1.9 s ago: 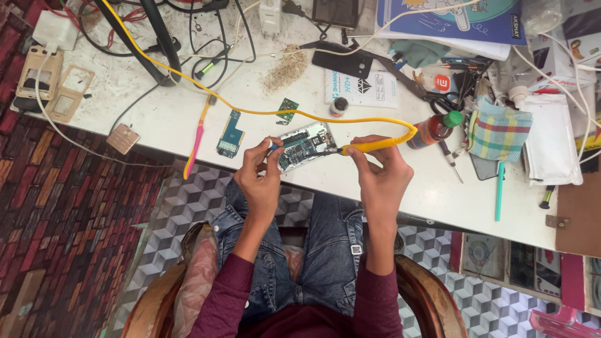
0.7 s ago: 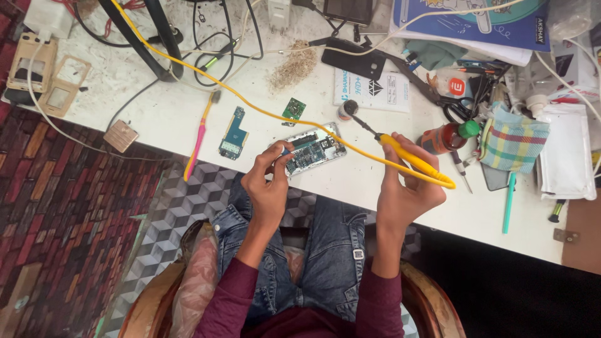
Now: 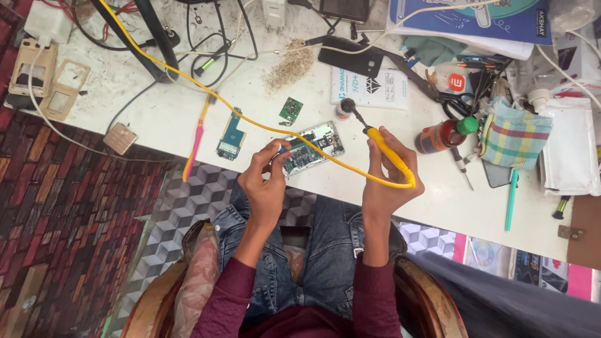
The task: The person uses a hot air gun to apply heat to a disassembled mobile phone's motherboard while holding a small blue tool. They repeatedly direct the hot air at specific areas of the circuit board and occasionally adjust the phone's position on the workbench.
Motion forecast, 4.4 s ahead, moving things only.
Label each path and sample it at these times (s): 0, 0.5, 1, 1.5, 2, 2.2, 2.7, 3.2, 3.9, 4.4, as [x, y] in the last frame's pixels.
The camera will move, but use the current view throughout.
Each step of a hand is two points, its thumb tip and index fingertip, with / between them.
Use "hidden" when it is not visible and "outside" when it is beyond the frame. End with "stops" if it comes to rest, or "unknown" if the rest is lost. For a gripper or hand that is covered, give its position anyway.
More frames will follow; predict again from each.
yellow soldering iron: [379, 140] [396, 147] [365, 151] [358, 152] [357, 151] [357, 152] [359, 150] [362, 153] [374, 175] [423, 218]
left hand: [283, 152]/[278, 144] [282, 151]/[276, 140] [281, 151]/[275, 141] [282, 151]/[276, 141] [282, 151]/[276, 142] [282, 151]/[276, 142] [281, 151]/[276, 141] [277, 147]/[267, 133] [277, 160]/[261, 147] [278, 160]/[267, 151]
right hand: [373, 141]/[385, 137] [395, 148]/[411, 143] [351, 148]/[364, 139] [344, 149]/[356, 140] [346, 147]/[357, 138] [344, 148]/[354, 138] [345, 151]/[361, 139] [351, 154]/[363, 145] [370, 172]/[389, 165] [440, 212]/[430, 210]

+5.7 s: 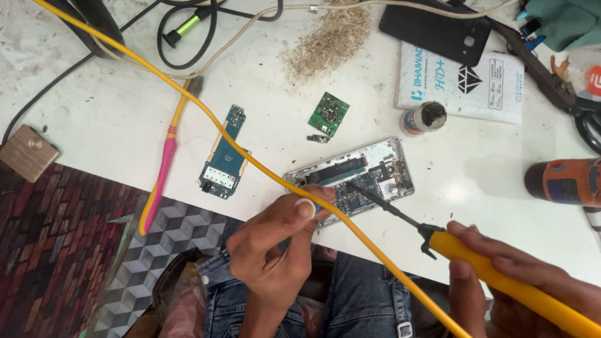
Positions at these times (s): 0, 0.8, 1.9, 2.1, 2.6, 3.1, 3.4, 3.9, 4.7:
yellow soldering iron: [479, 264] [488, 258] [475, 251] [475, 246] [486, 245] [476, 254] [454, 266] [475, 254] [464, 258]
small blue screwdriver with white cap: [310, 208] [323, 209] [326, 200] [328, 200] [330, 198] [334, 200] [333, 197] [336, 198] [347, 206]
disassembled phone with exposed motherboard: [350, 181] [349, 182] [347, 182] [345, 182] [345, 184] [343, 185] [345, 185] [342, 187] [339, 188]
left hand: [316, 208]/[306, 200] [323, 206]/[322, 201] [326, 203]/[326, 200] [331, 205]/[330, 199] [332, 204]/[331, 195] [335, 206]/[334, 197] [331, 205]/[332, 200] [335, 204]/[336, 201] [339, 210]/[344, 212]
right hand: [466, 233]/[499, 228] [480, 250]/[530, 250] [477, 242]/[510, 231] [477, 252]/[499, 252] [496, 249]/[517, 239] [491, 251]/[499, 241] [460, 227]/[490, 238] [470, 252]/[494, 252] [466, 260]/[489, 265]

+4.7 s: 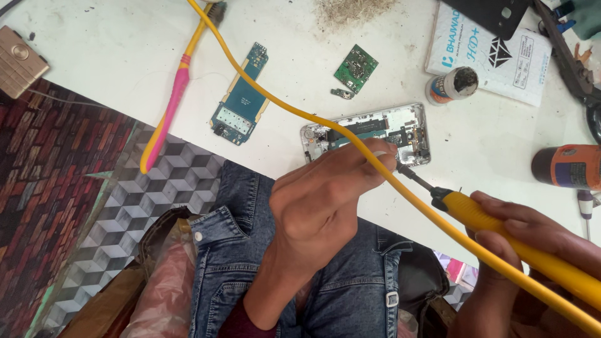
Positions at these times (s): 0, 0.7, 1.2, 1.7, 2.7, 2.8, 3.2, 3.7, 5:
small blue screwdriver with white cap: [381, 158] [377, 157] [368, 153] [372, 156] [376, 157] [376, 157] [373, 152] [344, 164] [364, 167]
left hand: [368, 164]/[380, 161] [361, 164]/[375, 162] [362, 159]/[372, 151] [359, 162]/[377, 155] [360, 162]/[380, 156] [361, 161]/[381, 154] [364, 160]/[376, 149] [344, 161]/[340, 152] [364, 172]/[367, 164]
right hand: [489, 225]/[515, 230] [492, 220]/[522, 225] [504, 224]/[531, 228] [498, 219]/[529, 219] [507, 215]/[498, 202] [499, 214]/[499, 201] [495, 221]/[510, 210] [515, 237]/[508, 225] [518, 227]/[499, 218]

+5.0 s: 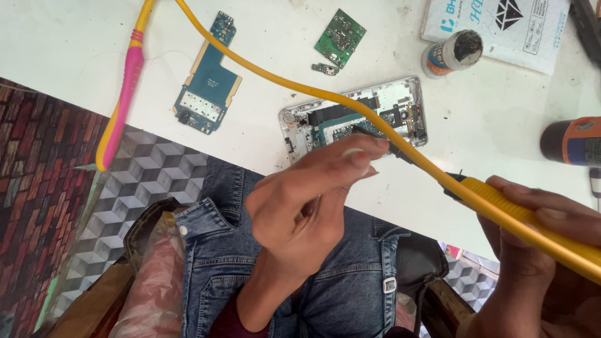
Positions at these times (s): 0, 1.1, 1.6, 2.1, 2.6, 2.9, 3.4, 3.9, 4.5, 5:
yellow soldering iron: [502, 207] [529, 198] [522, 198] [522, 201] [528, 207] [573, 175] [561, 153] [566, 205] [513, 211] [505, 209]
small blue screwdriver with white cap: [355, 155] [325, 163] [315, 157] [329, 159] [336, 163] [339, 165] [340, 163] [337, 162] [335, 152] [334, 152]
left hand: [356, 160]/[358, 151] [325, 155]/[317, 147] [320, 155]/[304, 143] [332, 156]/[324, 147] [336, 160]/[328, 152] [337, 162]/[334, 156] [340, 159]/[333, 151] [337, 162]/[332, 155] [334, 156]/[330, 152] [333, 156]/[335, 155]
right hand: [525, 208]/[505, 199] [567, 226]/[569, 185] [568, 226]/[568, 186] [576, 224]/[572, 186] [575, 212]/[568, 179] [578, 211]/[570, 180] [577, 196]/[578, 165] [567, 229]/[541, 202] [563, 245]/[519, 227] [553, 245]/[515, 229]

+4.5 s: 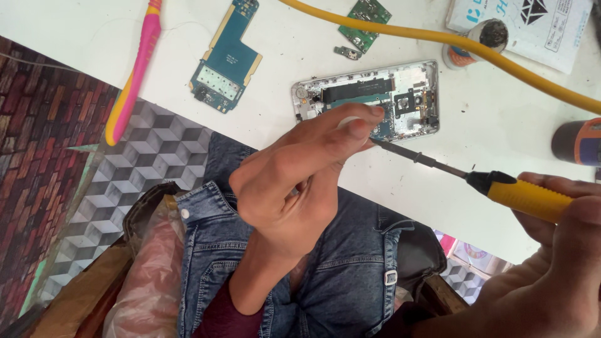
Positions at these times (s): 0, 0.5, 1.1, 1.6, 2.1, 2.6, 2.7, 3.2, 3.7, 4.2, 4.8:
yellow soldering iron: [526, 197] [518, 195] [506, 201] [525, 185] [559, 188] outside outside outside outside outside outside
small blue screwdriver with white cap: [354, 125] [352, 126] [365, 128] [382, 112] [347, 94] [336, 75] [338, 86] [357, 86] [365, 58] [371, 57] [380, 51]
left hand: [351, 131]/[350, 123] [349, 131]/[355, 126] [352, 130]/[369, 125] [363, 122]/[384, 113] [342, 100]/[342, 80] [324, 80]/[326, 57] [331, 92]/[330, 70] [348, 103]/[348, 69] [361, 73]/[362, 39] [367, 68]/[371, 29] [377, 66]/[383, 23]
right hand: [578, 230]/[531, 213] [567, 230]/[526, 215] [548, 212]/[536, 197] [537, 204]/[569, 202] [551, 193]/[591, 195] [590, 182]/outside [591, 185]/outside outside outside outside outside

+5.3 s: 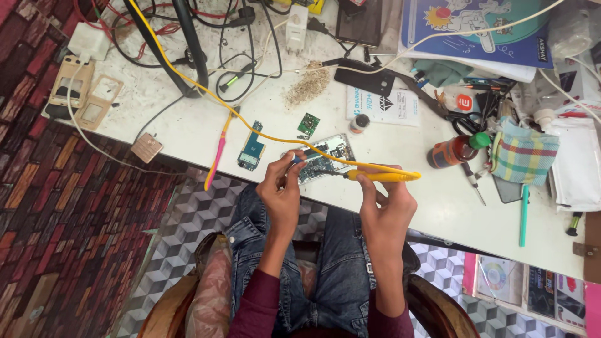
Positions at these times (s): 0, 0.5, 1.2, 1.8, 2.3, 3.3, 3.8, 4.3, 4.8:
small blue screwdriver with white cap: [297, 160] [297, 159] [300, 162] [298, 161] [299, 160] [282, 164] [284, 163] [288, 162] [291, 158]
left hand: [298, 164]/[294, 153] [300, 165]/[294, 153] [302, 166]/[297, 155] [301, 165]/[295, 153] [302, 164]/[297, 152] [282, 168]/[277, 160] [284, 167]/[279, 160] [286, 165]/[283, 158] [297, 164]/[283, 147]

